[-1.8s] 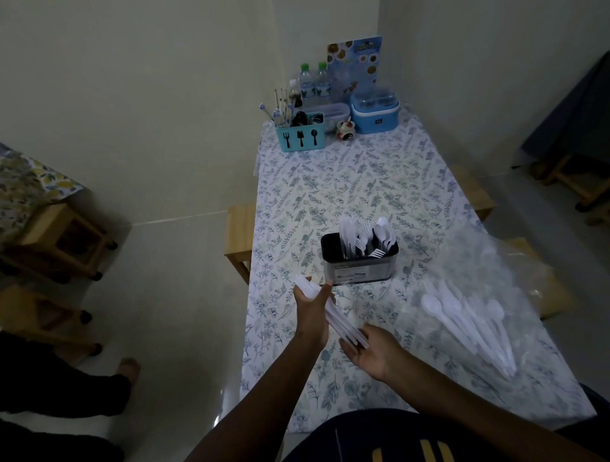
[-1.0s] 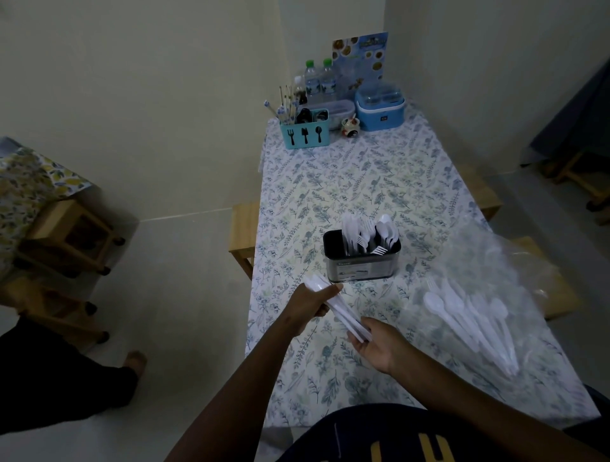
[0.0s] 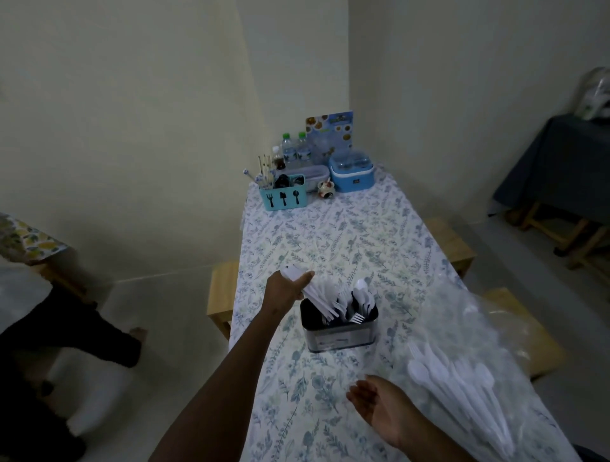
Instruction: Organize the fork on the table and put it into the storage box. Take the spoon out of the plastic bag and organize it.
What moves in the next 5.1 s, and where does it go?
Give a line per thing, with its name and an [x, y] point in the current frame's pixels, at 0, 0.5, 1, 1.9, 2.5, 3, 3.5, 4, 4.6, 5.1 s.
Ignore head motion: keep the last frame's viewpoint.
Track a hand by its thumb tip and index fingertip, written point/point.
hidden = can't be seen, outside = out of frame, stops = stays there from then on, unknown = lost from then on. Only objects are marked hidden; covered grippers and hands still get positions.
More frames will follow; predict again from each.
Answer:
bunch of white plastic forks: [311, 292] [323, 301] [326, 299] hidden hidden hidden hidden hidden hidden hidden
left hand: [311, 274]/[304, 288] [334, 295]/[320, 309] [341, 309]/[319, 308] [409, 399]/[408, 392] [427, 419]/[427, 409] [432, 414]/[422, 416] [417, 404]/[415, 409] [425, 452]/[420, 418] [430, 452]/[426, 422] [419, 432]/[413, 414]
right hand: [359, 376]/[352, 385] [354, 374]/[348, 384] [363, 374]/[358, 379] [434, 421]/[432, 422] [454, 444]/[451, 439] [465, 450]/[466, 452] [461, 434]/[462, 436] [457, 422]/[466, 432] [482, 409]/[485, 415] [476, 392]/[477, 398]

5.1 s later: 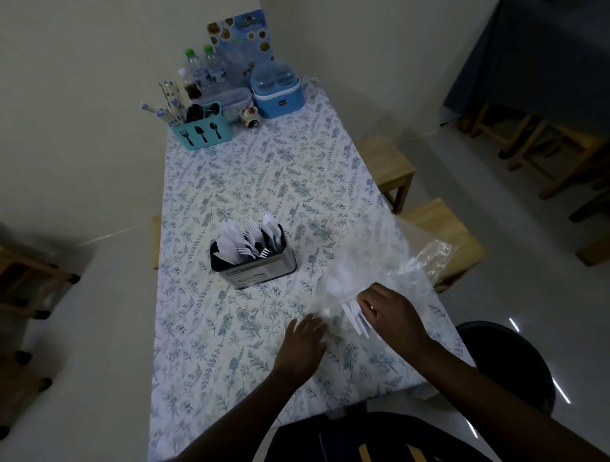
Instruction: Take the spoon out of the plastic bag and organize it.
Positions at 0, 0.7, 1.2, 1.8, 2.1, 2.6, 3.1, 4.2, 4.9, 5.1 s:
clear plastic bag: [379, 273] [369, 276] [358, 279] [362, 273] [364, 270] [368, 265] [375, 258] [364, 263] [355, 263] [356, 262]
large bunch of white plastic cutlery: [347, 296] [347, 296] [347, 296] [347, 296] [347, 296] [347, 296] [347, 287] [287, 329] [266, 318] [271, 318]
left hand: [327, 342]/[326, 328] [310, 297]/[314, 295] [315, 294]/[321, 297] [328, 355]/[339, 342] [329, 352]/[337, 345] [359, 306]/[345, 317] [351, 313]/[344, 316] [260, 353]/[259, 334] [260, 349]/[248, 338] [270, 345]/[246, 326]
right hand: [367, 303]/[366, 308] [373, 322]/[370, 332] [342, 325]/[347, 312] [354, 315]/[356, 314] [358, 304]/[359, 307] [357, 305]/[364, 306] [369, 308]/[373, 309] [353, 302]/[359, 302] [345, 304]/[351, 302] [346, 306]/[351, 304]

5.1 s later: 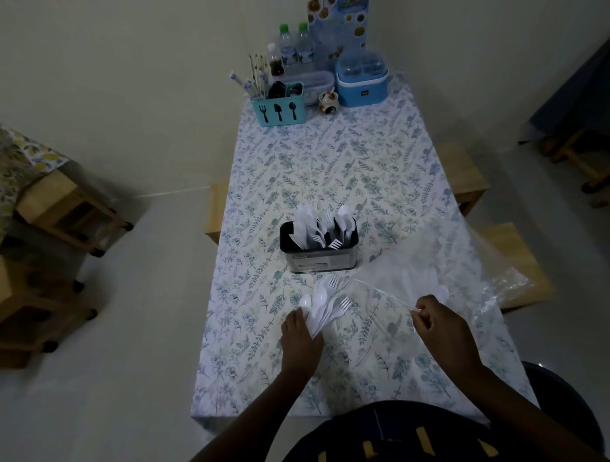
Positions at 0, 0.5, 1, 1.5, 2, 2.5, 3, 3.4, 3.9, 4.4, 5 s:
clear plastic bag: [436, 274] [436, 276] [435, 280] [437, 287] [432, 299] [425, 292] [452, 262] [464, 257] [450, 277] [442, 297] [440, 292]
left hand: [321, 335]/[299, 311] [341, 332]/[328, 306] [364, 300]/[359, 301] [376, 305]/[358, 300] [380, 311]/[363, 303] [379, 316]/[362, 304] [394, 300]/[391, 311] [393, 307]/[398, 307] [385, 312]/[384, 311] [386, 314]/[378, 306] [388, 315]/[377, 313]
right hand: [414, 317]/[422, 317] [416, 322]/[424, 322] [413, 333]/[407, 311] [427, 320]/[427, 308] [475, 295]/[479, 271] [496, 267]/[497, 250] [541, 219]/[535, 223] [553, 206]/[547, 207] [527, 260]/[528, 240] [464, 292]/[464, 277] [416, 349]/[423, 342]

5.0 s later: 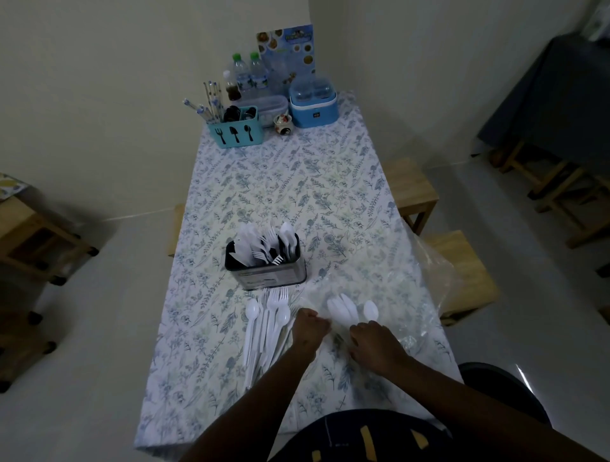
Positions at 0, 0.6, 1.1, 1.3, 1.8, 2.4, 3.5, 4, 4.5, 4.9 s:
clear plastic bag: [379, 300] [378, 305] [383, 300] [382, 298] [383, 299] [385, 297] [391, 293] [391, 298] [397, 299] [392, 304]
small bunch of white plastic knives and spoon: [349, 312] [349, 312] [359, 347] [361, 348] [363, 348] [344, 361] [297, 347] [287, 331] stops
left hand: [332, 326]/[324, 325] [318, 321]/[324, 315] [341, 344]/[355, 334] [349, 336]/[367, 331] [358, 320]/[359, 319] [326, 341]/[339, 337] [283, 323]/[301, 322] [272, 330]/[299, 311] [278, 336]/[289, 312] [272, 344]/[273, 324]
right hand: [359, 357]/[364, 350] [360, 340]/[372, 347] [369, 348]/[378, 352] [375, 344]/[381, 351] [376, 347]/[384, 350] [381, 339]/[389, 341] [387, 359]/[381, 357] [378, 360]/[374, 364] [354, 367]/[352, 342] [322, 358]/[319, 343]

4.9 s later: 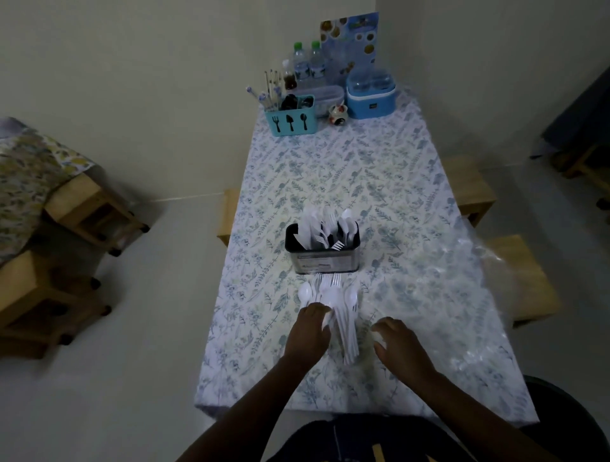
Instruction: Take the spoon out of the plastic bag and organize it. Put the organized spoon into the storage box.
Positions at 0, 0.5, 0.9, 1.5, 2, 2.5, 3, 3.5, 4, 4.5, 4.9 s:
small bunch of white plastic spoons: hidden hidden hidden [321, 311] [291, 313] [290, 320] [295, 326] [275, 320] [261, 325] [257, 324] [270, 322]
left hand: [327, 327]/[328, 308] [315, 326]/[314, 314] [317, 321]/[314, 316] [320, 297]/[320, 306] [281, 298]/[281, 300] [276, 304]/[282, 301] [280, 300]/[290, 303] [256, 304]/[263, 304] [242, 309]/[250, 309] [243, 306]/[250, 307] [256, 308]/[261, 305]
right hand: [375, 346]/[373, 332] [345, 325]/[358, 331] [351, 326]/[361, 335] [322, 332]/[328, 339] [318, 332]/[330, 336] [316, 319]/[318, 324] [301, 327]/[311, 336] [297, 324]/[302, 328] [295, 322]/[304, 319] [298, 323]/[301, 325] [290, 328]/[292, 332]

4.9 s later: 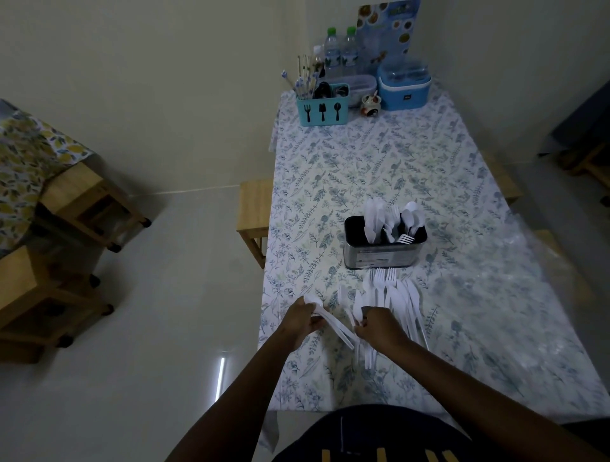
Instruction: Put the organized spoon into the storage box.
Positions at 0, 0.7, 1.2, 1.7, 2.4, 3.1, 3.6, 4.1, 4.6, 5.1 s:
small bunch of white plastic spoons: [331, 320] [340, 317] [346, 310] [347, 317] [366, 311] [419, 209] [418, 221] [418, 223] [413, 218] [413, 218]
left hand: [315, 305]/[319, 302] [325, 298]/[329, 298] [343, 298]/[343, 298] [336, 302]/[340, 301] [362, 294]/[356, 301] [419, 177]/[409, 190] [411, 209]/[415, 212] [418, 221]/[417, 217] [402, 267]/[403, 258] [358, 299]/[358, 297]
right hand: [357, 326]/[364, 330] [360, 328]/[365, 334] [364, 325]/[364, 325] [357, 331]/[362, 333] [372, 325]/[381, 328] [411, 309]/[416, 310] [425, 309]/[428, 310] [424, 309]/[426, 311] [421, 324]/[422, 324] [393, 322]/[393, 328]

